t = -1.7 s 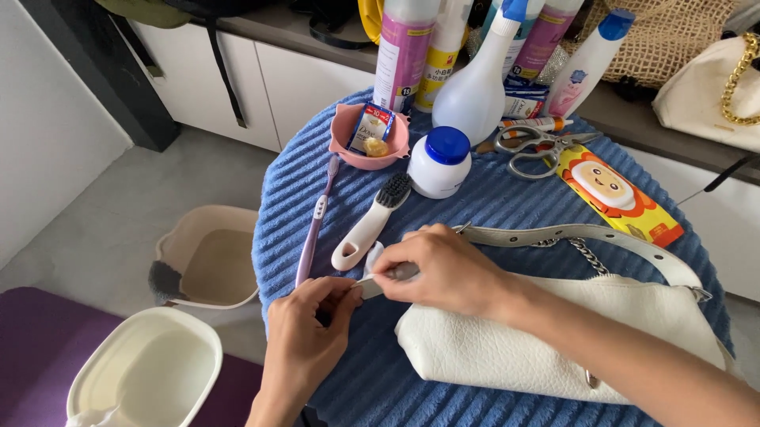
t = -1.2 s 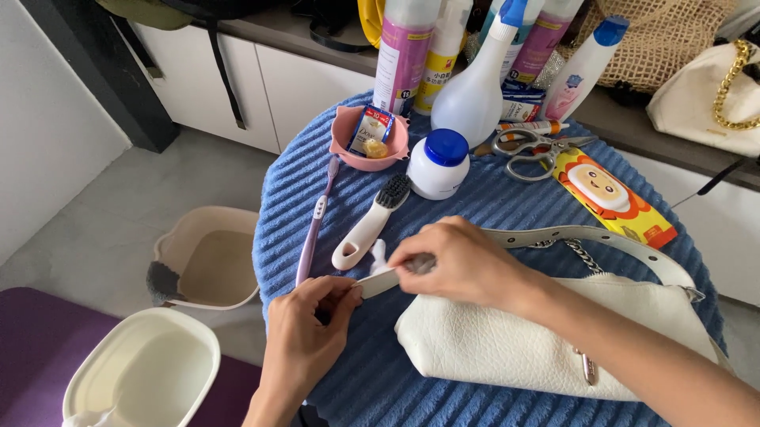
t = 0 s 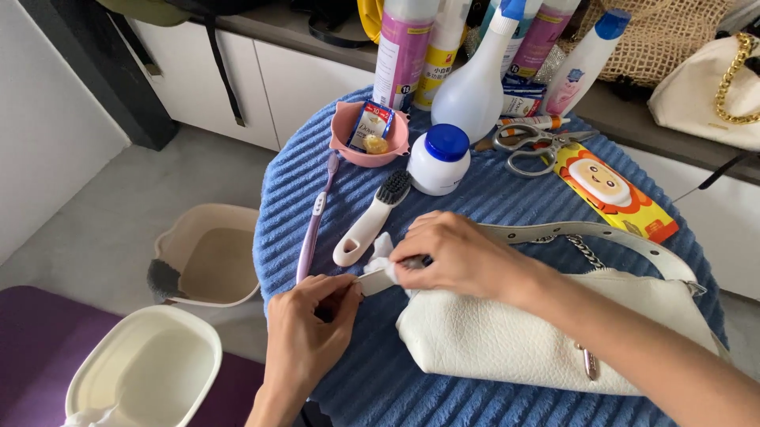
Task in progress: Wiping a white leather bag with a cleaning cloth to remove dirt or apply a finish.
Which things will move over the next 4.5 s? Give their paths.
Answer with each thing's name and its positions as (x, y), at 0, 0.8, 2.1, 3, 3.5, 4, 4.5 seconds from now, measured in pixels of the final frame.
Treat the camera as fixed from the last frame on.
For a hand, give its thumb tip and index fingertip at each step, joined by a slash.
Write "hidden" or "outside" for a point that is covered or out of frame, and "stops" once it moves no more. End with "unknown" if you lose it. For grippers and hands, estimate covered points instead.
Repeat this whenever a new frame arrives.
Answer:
white leather handbag: (544, 332) (540, 324) (558, 317) (551, 327) (549, 333) (550, 328) (549, 337)
white cleaning cloth: (382, 255) (406, 253) (502, 186) (554, 245) (510, 253) (531, 252) (571, 259)
left hand: (355, 291)/(362, 293) (355, 293)/(361, 295) (374, 282)/(369, 285) (372, 279)/(370, 272) (367, 274)/(366, 260) (372, 280)/(367, 269) (366, 275)/(360, 261)
right hand: (393, 271)/(402, 277) (424, 257)/(417, 256) (498, 182)/(480, 150) (546, 239)/(539, 229) (510, 240)/(507, 246) (527, 248)/(517, 238) (573, 253)/(568, 251)

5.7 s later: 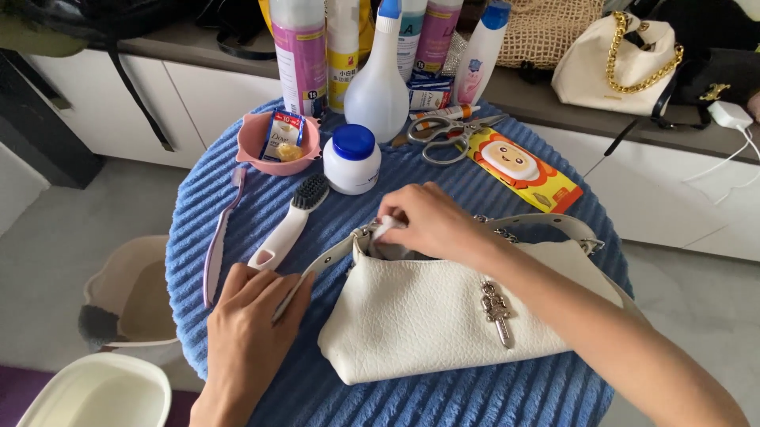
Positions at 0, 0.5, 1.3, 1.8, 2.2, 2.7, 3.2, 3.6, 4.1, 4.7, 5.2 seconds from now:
white leather handbag: (465, 302) (466, 314) (462, 299) (450, 300) (450, 292) (449, 293) (451, 291) (446, 296) (448, 291) stops
white cleaning cloth: (387, 237) (456, 237) (439, 230) (438, 201) (430, 211) (495, 190) (474, 206) (525, 209) (494, 213) (511, 219) (494, 192)
left hand: (313, 282)/(303, 287) (298, 281)/(292, 282) (435, 368)/(431, 323) (397, 210)/(399, 181) (403, 199)/(400, 200) (378, 171)/(373, 180) (376, 181)/(378, 187) (393, 183)/(397, 149) (448, 204)/(453, 197) (447, 197)/(439, 193) (449, 194)/(440, 194)
right hand: (387, 242)/(381, 229) (449, 236)/(450, 232) (432, 219)/(430, 221) (436, 187)/(435, 190) (437, 203)/(423, 198) (496, 191)/(481, 186) (478, 193)/(461, 198) (520, 205)/(514, 203) (508, 204)/(481, 197) (511, 213)/(497, 208) (500, 195)/(489, 176)

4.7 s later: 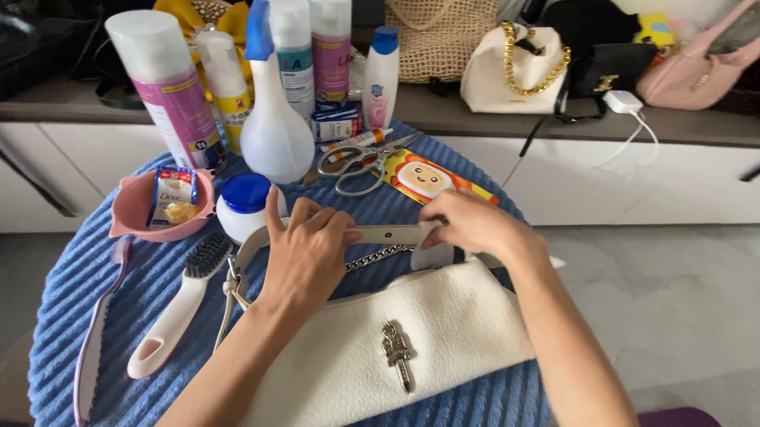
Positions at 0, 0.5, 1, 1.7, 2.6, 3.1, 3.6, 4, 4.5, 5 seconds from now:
white cleaning cloth: (430, 247) (402, 227) (432, 237) (475, 203) (445, 231) (374, 247) (443, 234) (442, 236) (360, 254) (412, 239)
left hand: (358, 237)/(351, 234) (360, 234)/(351, 234) (354, 224)/(344, 226) (363, 231)/(353, 235) (341, 261)/(359, 244) (345, 295)/(368, 273) (349, 292)/(365, 258) (341, 296)/(362, 258) (345, 293)/(360, 261) (347, 298)/(356, 261)
right hand: (428, 241)/(415, 236) (408, 229)/(395, 210) (429, 239)/(432, 229) (485, 190)/(474, 191) (459, 231)/(443, 234) (378, 235)/(372, 246) (458, 230)/(445, 240) (436, 237)/(442, 248) (361, 247)/(357, 254) (414, 242)/(408, 248)

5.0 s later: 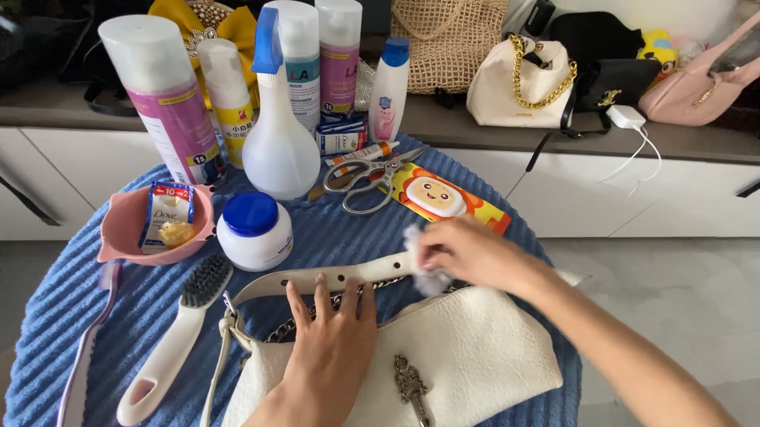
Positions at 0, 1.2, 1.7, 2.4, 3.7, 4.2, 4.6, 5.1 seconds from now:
white leather handbag: (389, 365) (389, 367) (392, 369) (391, 374) (384, 377) (382, 387) (386, 384) (386, 382)
white cleaning cloth: (425, 263) (396, 265) (337, 281) (312, 277) (269, 282) (283, 277) (315, 265) (268, 290)
left hand: (355, 325)/(365, 286) (341, 313)/(314, 299) (338, 321)/(307, 287) (305, 305)/(298, 291) (250, 297)/(237, 305) (282, 306)/(277, 288) (268, 297)/(254, 277) (262, 318)/(259, 301)
right hand: (428, 267)/(421, 274) (405, 277)/(385, 272) (357, 269)/(336, 287) (330, 287)/(306, 292) (273, 295)/(270, 298) (279, 268)/(244, 260) (309, 252)/(295, 263) (266, 302)/(255, 294)

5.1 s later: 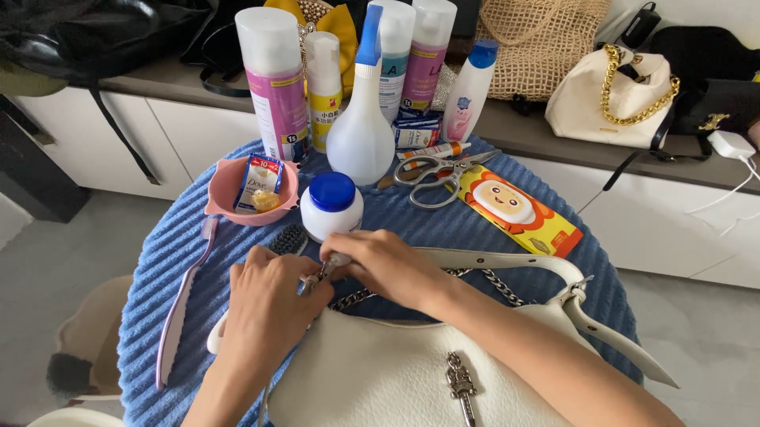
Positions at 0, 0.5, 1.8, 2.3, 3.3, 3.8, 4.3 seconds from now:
white leather handbag: (432, 368) (433, 368) (429, 370) (429, 369) (428, 377) (424, 382) (426, 386)
white cleaning cloth: (336, 261) (366, 258) (384, 269) (497, 272) (492, 356) (408, 343) (295, 351)
left hand: (325, 286)/(322, 271) (318, 282)/(317, 282) (320, 273)/(310, 279) (316, 275)/(308, 276) outside/(360, 414) outside/(281, 413) outside
right hand: (333, 272)/(325, 262) (398, 266)/(365, 268) (404, 277)/(387, 279) (501, 269)/(501, 281) (497, 377)/(490, 325) (425, 376)/(388, 332) (337, 392)/(272, 394)

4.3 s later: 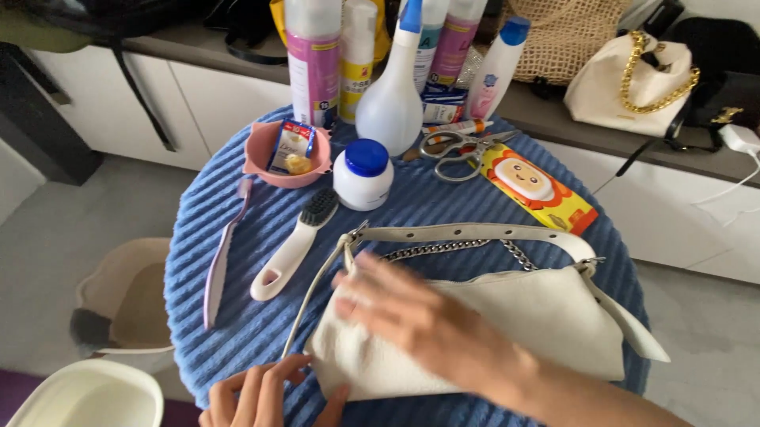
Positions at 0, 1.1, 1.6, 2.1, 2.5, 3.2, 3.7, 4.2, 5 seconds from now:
white cleaning cloth: (348, 291) (313, 383) (330, 318) (339, 284) (387, 396) (414, 393) (362, 342) (371, 373) (402, 292)
left hand: (344, 379)/(305, 365) (348, 393)/(297, 349) (357, 390)/(295, 351) (354, 380)/(299, 350) (351, 380)/(304, 353) (352, 377)/(305, 349) (351, 372)/(306, 349) (348, 378)/(305, 361) (353, 382)/(307, 354)
right hand: (385, 329)/(329, 325) (351, 376)/(309, 375) (375, 338)/(325, 338) (379, 330)/(332, 308) (398, 363)/(380, 373) (406, 391)/(403, 374) (370, 351)/(352, 340) (388, 397)/(367, 381) (418, 309)/(394, 293)

